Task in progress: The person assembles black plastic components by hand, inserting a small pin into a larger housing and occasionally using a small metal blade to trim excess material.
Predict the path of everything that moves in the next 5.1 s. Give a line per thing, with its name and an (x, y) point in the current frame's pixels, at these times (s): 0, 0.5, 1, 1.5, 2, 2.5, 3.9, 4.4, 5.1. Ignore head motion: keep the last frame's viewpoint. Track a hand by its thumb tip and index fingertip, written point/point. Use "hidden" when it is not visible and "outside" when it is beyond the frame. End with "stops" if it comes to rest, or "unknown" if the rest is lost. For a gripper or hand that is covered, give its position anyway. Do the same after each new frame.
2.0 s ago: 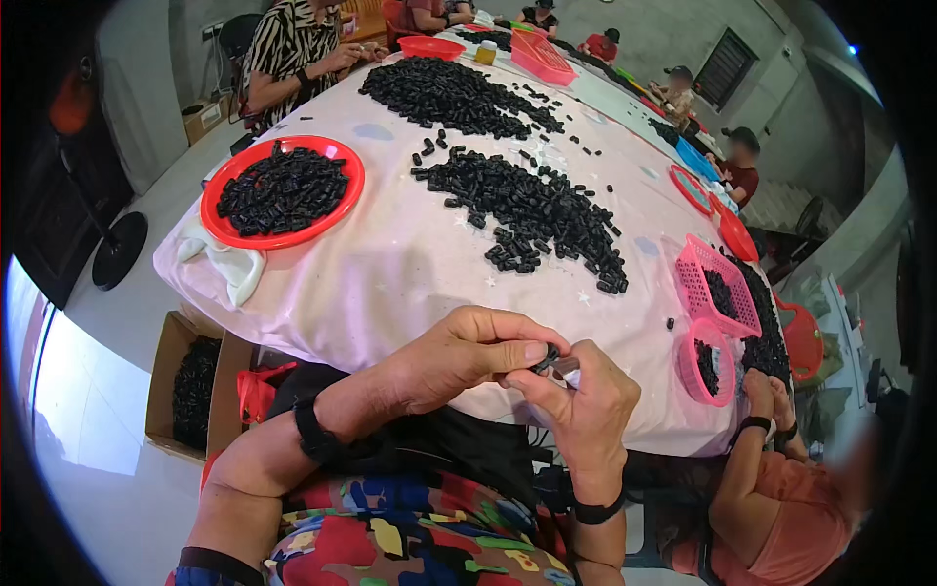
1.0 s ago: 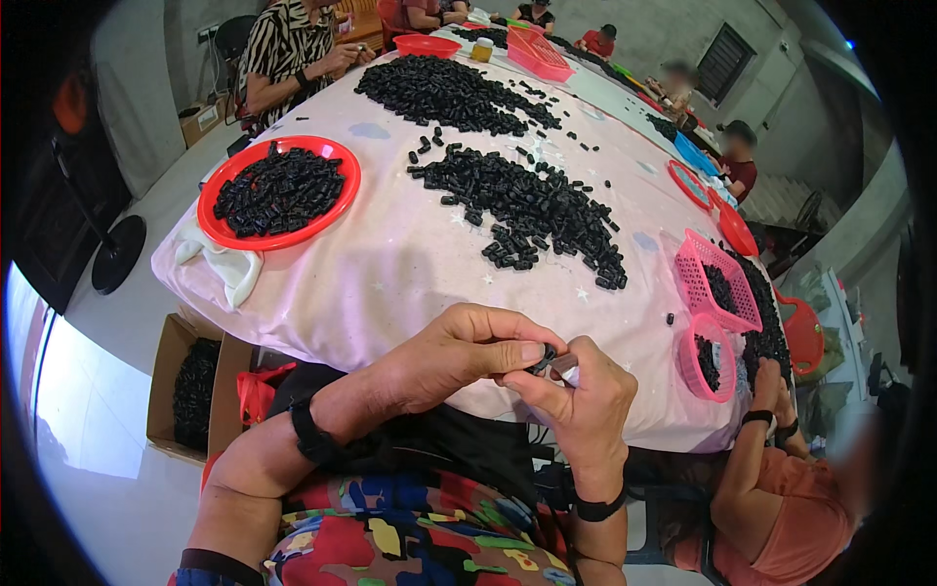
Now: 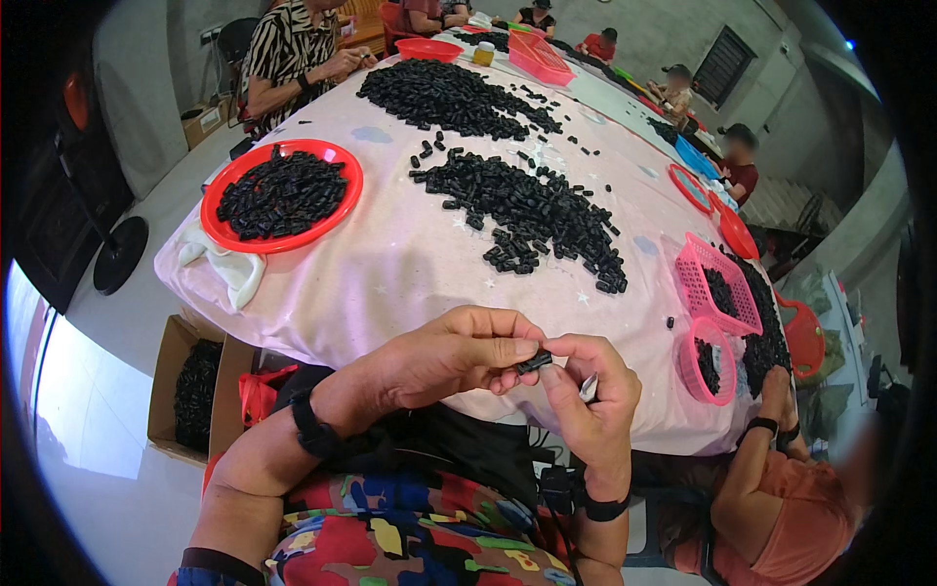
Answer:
small black plastic component: (534, 362) (545, 355) (548, 346) (543, 360) stops
small metal blade with white handle: (587, 388) (590, 389) (598, 397) (579, 382) (570, 379) (568, 379) (566, 378) (562, 377) (554, 381)
left hand: (532, 344)/(544, 347) (536, 356)/(547, 350) (537, 346)/(549, 337) (541, 350)/(557, 352) (542, 356)/(564, 355) (541, 355)/(558, 355) (535, 360)/(550, 359) stops
right hand: (548, 371)/(555, 345) (547, 367)/(559, 347) (547, 369)/(565, 356) (513, 385)/(564, 369) (503, 390)/(561, 375) (504, 385)/(560, 373) (505, 387)/(559, 379) (503, 384)/(555, 378) (502, 384)/(550, 377)

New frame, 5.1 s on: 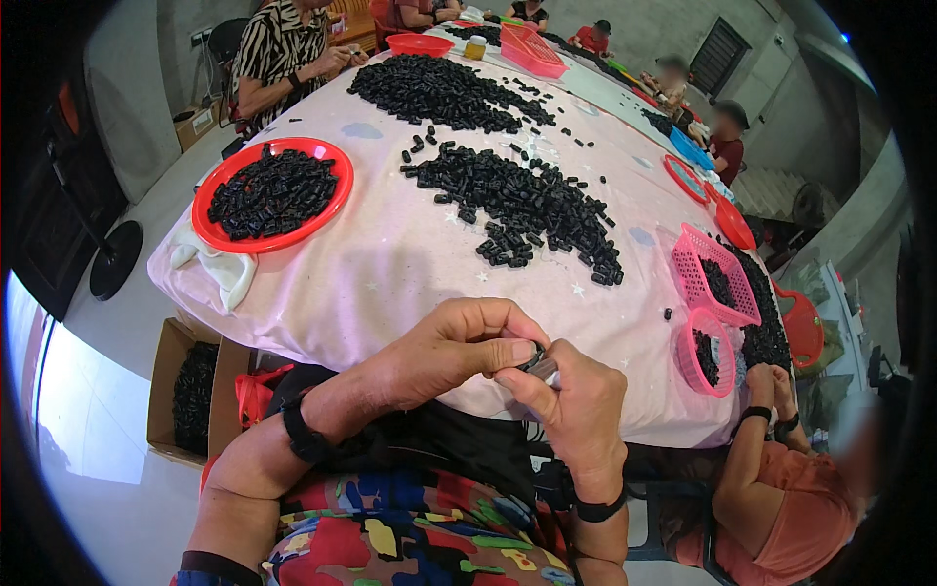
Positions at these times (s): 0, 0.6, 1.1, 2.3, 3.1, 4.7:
small black plastic component: (533, 356) (526, 368) (549, 341) (534, 338) (530, 358) (502, 320)
small metal blade with white handle: (549, 375) (586, 382) (598, 381) (566, 410) (574, 345) (550, 335)
left hand: (529, 351)/(543, 351) (528, 350)/(541, 343) (532, 340)/(551, 333) (523, 324)/(545, 330) (533, 348)/(552, 347) (519, 297)/(521, 311)
right hand: (496, 379)/(545, 371) (540, 365)/(549, 335) (562, 349)/(565, 334) (531, 364)/(543, 347) (555, 349)/(575, 314) unknown

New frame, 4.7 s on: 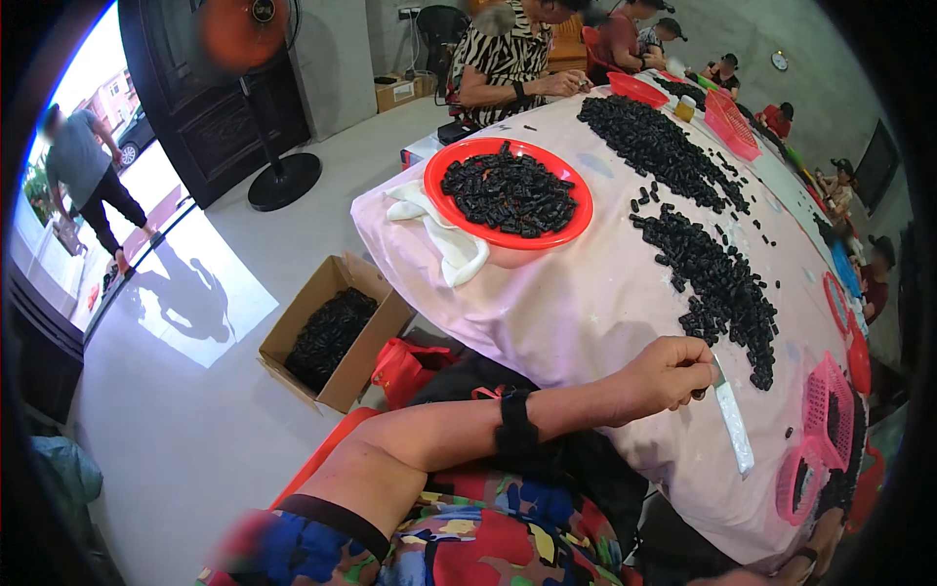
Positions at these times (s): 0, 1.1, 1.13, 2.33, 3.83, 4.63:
small black plastic component: (697, 393) (700, 395) (699, 393) (699, 394) (695, 403) (722, 412)
small metal blade with white handle: (732, 418) (732, 418) (732, 418) (732, 418) (714, 442) (734, 437)
left hand: (719, 379)/(713, 390) (717, 374)/(708, 387) (717, 373)/(707, 387) (716, 375)/(708, 388) (717, 417)/(711, 423) (723, 406)/(738, 404)

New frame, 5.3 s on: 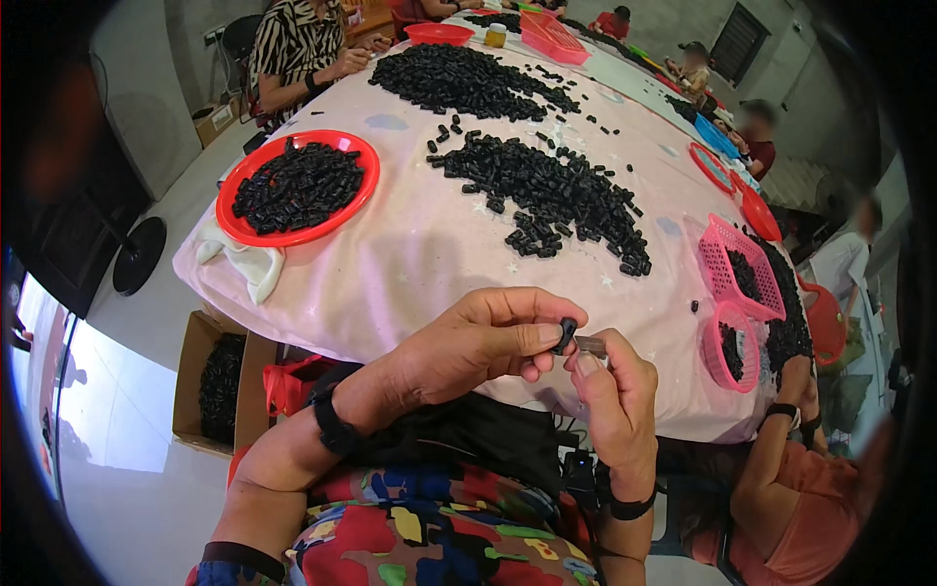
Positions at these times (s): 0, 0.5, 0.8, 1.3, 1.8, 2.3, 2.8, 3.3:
small black plastic component: (564, 335) (564, 344) (564, 346) (566, 346) (565, 336) (573, 334) (572, 347) (574, 354)
small metal blade with white handle: (594, 352) (604, 380) (606, 380) (612, 387) (605, 394) (622, 390) (605, 363) (602, 378)
left hand: (556, 329)/(580, 321) (553, 336)/(573, 326) (553, 337)/(574, 331) (560, 332)/(576, 340) (552, 325)/(570, 329) (559, 322)/(579, 326) (570, 340)/(593, 339) (568, 345)/(592, 350)
right hand: (585, 359)/(574, 358) (555, 376)/(578, 327) (558, 368)/(578, 322) (560, 368)/(581, 323) (566, 359)/(578, 332) (583, 366)/(597, 356) (598, 365)/(590, 363) (538, 380)/(586, 374)

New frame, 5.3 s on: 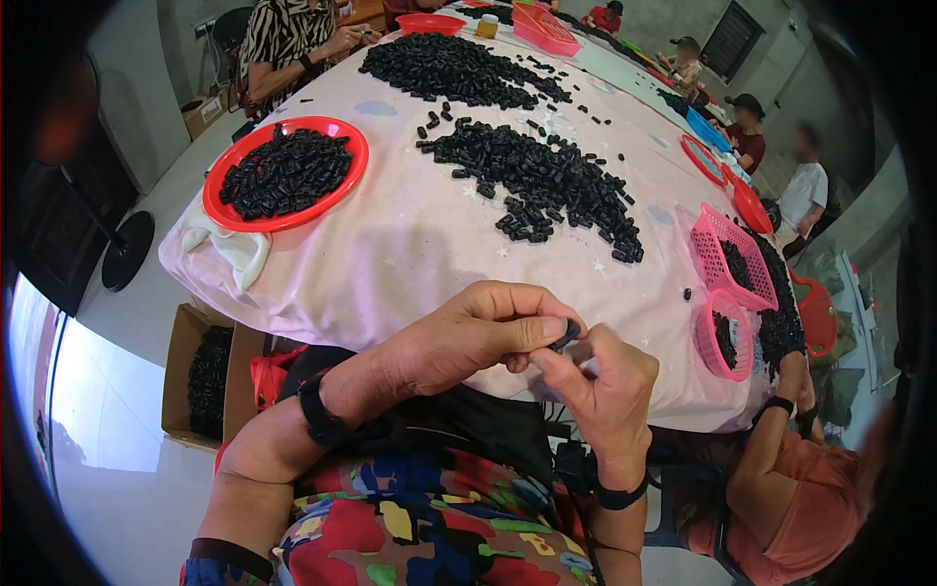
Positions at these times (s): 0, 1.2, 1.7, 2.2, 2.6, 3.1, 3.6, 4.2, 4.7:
small metal blade with white handle: (584, 365) (578, 364) (614, 367) (606, 381) (593, 391) (613, 394) (613, 384) (603, 390) (614, 387)
left hand: (562, 326)/(579, 337) (563, 327)/(579, 335) (559, 313)/(571, 318) (557, 316)/(571, 317) (558, 311)/(570, 318) (555, 313)/(574, 318) (557, 323)/(578, 328) (564, 357)/(585, 345) (558, 342)/(581, 338)
right hand: (531, 353)/(582, 358) (532, 354)/(576, 359) (574, 347)/(584, 325) (562, 352)/(587, 316) (559, 351)/(573, 323) (559, 362)/(587, 347) (557, 362)/(592, 319) (550, 367)/(578, 326) (557, 364)/(586, 325)

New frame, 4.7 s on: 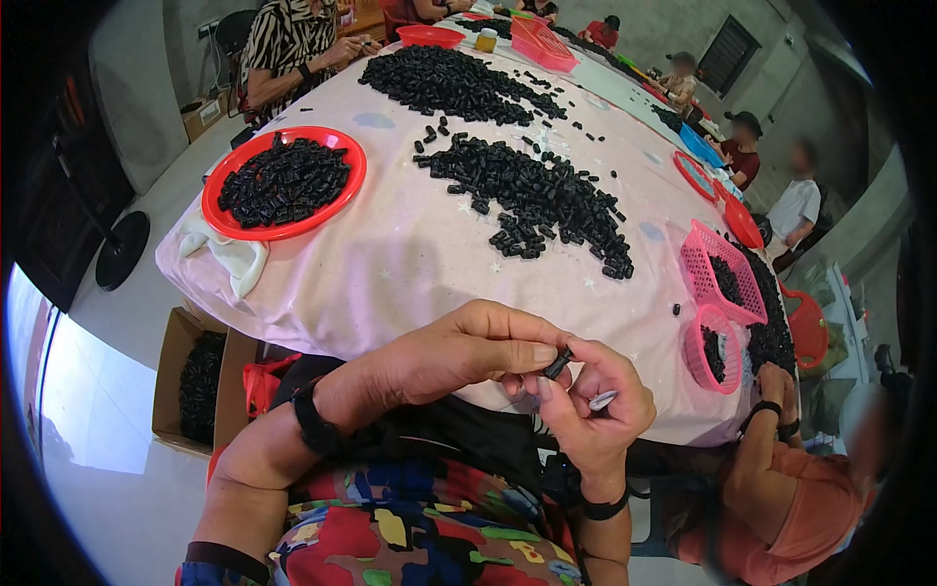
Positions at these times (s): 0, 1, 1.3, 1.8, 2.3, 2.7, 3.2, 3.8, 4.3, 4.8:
small black plastic component: (556, 365) (554, 361) (555, 363) (554, 361) (552, 361) (551, 361) (550, 360) (551, 359) (545, 351) (560, 341)
small metal blade with white handle: (602, 400) (581, 384) (580, 382) (577, 380) (575, 379) (564, 379) (575, 378) (571, 378) (605, 386) (603, 388)
right hand: (547, 377)/(575, 340) (514, 388)/(563, 374) (515, 386)/(565, 374) (513, 382)/(567, 375) (513, 384)/(565, 377) (507, 383)/(558, 375) (515, 379)/(569, 376) (517, 376)/(563, 377) (557, 368)/(581, 351) (564, 361)/(577, 343)

